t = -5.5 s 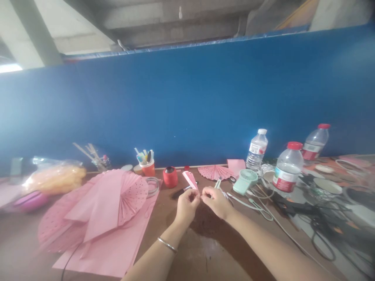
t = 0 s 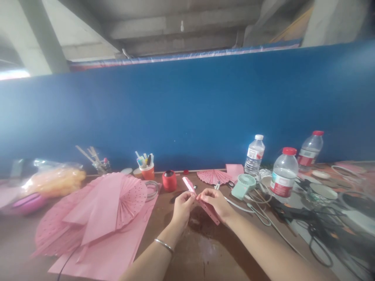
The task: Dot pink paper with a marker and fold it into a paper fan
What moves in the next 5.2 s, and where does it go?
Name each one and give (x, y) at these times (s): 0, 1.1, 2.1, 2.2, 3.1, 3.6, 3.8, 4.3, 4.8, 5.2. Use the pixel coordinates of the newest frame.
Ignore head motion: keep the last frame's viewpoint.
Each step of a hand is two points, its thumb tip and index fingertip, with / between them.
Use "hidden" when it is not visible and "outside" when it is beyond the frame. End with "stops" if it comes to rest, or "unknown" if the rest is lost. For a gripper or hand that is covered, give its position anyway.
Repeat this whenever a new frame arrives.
folded pink paper strip: (199, 199) (193, 193) (189, 192) (189, 192) (191, 194) (191, 195) (188, 193) stops
left hand: (196, 196)/(197, 198) (193, 194)/(194, 196) (190, 192)/(192, 196) (191, 192)/(192, 196) (189, 192)/(191, 195) stops
right hand: (201, 196)/(201, 199) (199, 201)/(204, 211) (199, 207)/(198, 212) (199, 206)/(199, 212) (201, 205)/(195, 206) (197, 208)/(192, 187) (196, 208)/(190, 192) (196, 217)/(186, 209) (194, 217)/(186, 194) (196, 205)/(192, 208)

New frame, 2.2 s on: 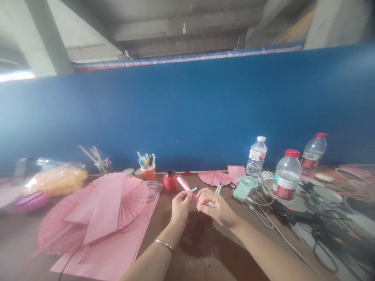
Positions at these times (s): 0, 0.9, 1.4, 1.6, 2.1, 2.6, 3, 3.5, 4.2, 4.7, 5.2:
right hand: (201, 207)/(201, 213) (203, 206)/(197, 207) (199, 209)/(194, 188) (198, 210)/(192, 193) (198, 218)/(188, 211) (196, 218)/(188, 195) (199, 207)/(194, 209) (212, 217)/(211, 219) (211, 211)/(198, 187) (207, 213)/(194, 185) (206, 201)/(200, 198)

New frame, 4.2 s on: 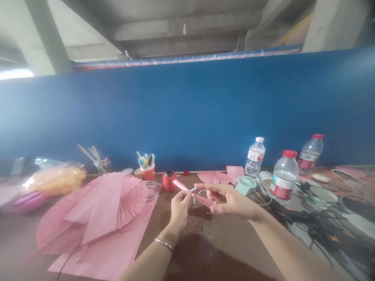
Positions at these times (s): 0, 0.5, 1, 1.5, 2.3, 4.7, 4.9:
right hand: (210, 210)/(197, 186) (205, 212)/(194, 185) (205, 201)/(199, 197) (216, 198)/(203, 179) (220, 189)/(215, 195) (217, 180)/(218, 174) (211, 190)/(212, 192)

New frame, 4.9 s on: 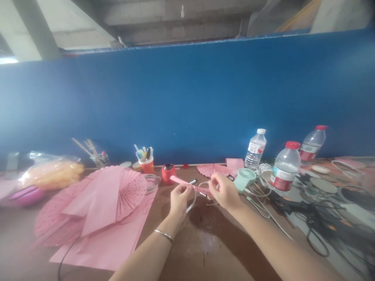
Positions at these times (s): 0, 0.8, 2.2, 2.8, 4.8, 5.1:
folded pink paper strip: (193, 187) (190, 186) (192, 181) (211, 173) (192, 180) (202, 189)
white multi-head charging cable: (206, 190) (214, 189) (215, 193) (216, 189) (220, 190) (221, 191)
left hand: (192, 186)/(192, 188) (189, 186)/(190, 187) (187, 181)/(186, 183) (201, 173)/(198, 175) (185, 164)/(177, 172) (199, 171)/(194, 176)
right hand: (210, 182)/(211, 184) (203, 207)/(204, 208) (219, 208)/(218, 206) (216, 211)/(216, 213) (229, 201)/(222, 197) (212, 189)/(208, 183)

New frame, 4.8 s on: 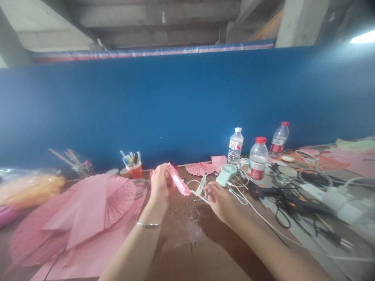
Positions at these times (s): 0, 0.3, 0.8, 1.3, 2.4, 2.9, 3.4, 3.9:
folded pink paper strip: (177, 180) (187, 186) (198, 192) (198, 196) (190, 184) (192, 185) (187, 184) (189, 190)
thin red thread: hidden hidden (191, 186) (194, 188) (211, 181) (199, 186) (192, 186) (194, 190)
white multi-head charging cable: (201, 186) (201, 183) (202, 178) stops
left hand: (170, 165)/(163, 174) (183, 171)/(179, 176) (187, 179)/(185, 182) (190, 183)/(188, 186) (182, 183)/(184, 183) (187, 186)/(189, 184) (190, 186)/(192, 188) (193, 190)/(194, 191)
right hand: (212, 195)/(205, 192) (194, 186)/(191, 181) (210, 180)/(211, 185) (208, 188)/(210, 192) (269, 164)/(262, 176) (211, 189)/(213, 190) (199, 186)/(196, 187) (199, 189)/(198, 190)

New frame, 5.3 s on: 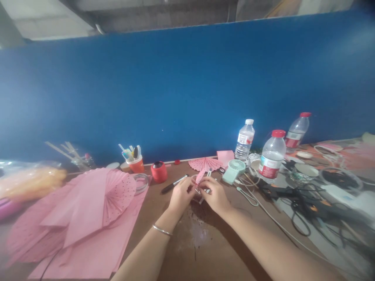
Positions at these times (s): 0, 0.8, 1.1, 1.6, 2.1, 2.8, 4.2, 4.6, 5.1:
folded pink paper strip: (199, 178) (199, 179) (194, 194) (194, 196) (195, 197) (197, 195) (207, 196) (201, 200) (196, 201)
right hand: (202, 188)/(198, 189) (203, 186)/(200, 187) (203, 183)/(203, 187) (202, 186)/(202, 188) (202, 186)/(202, 189) (204, 183)/(201, 182) (207, 178)/(212, 175) (204, 181)/(207, 176) (203, 185)/(200, 181)

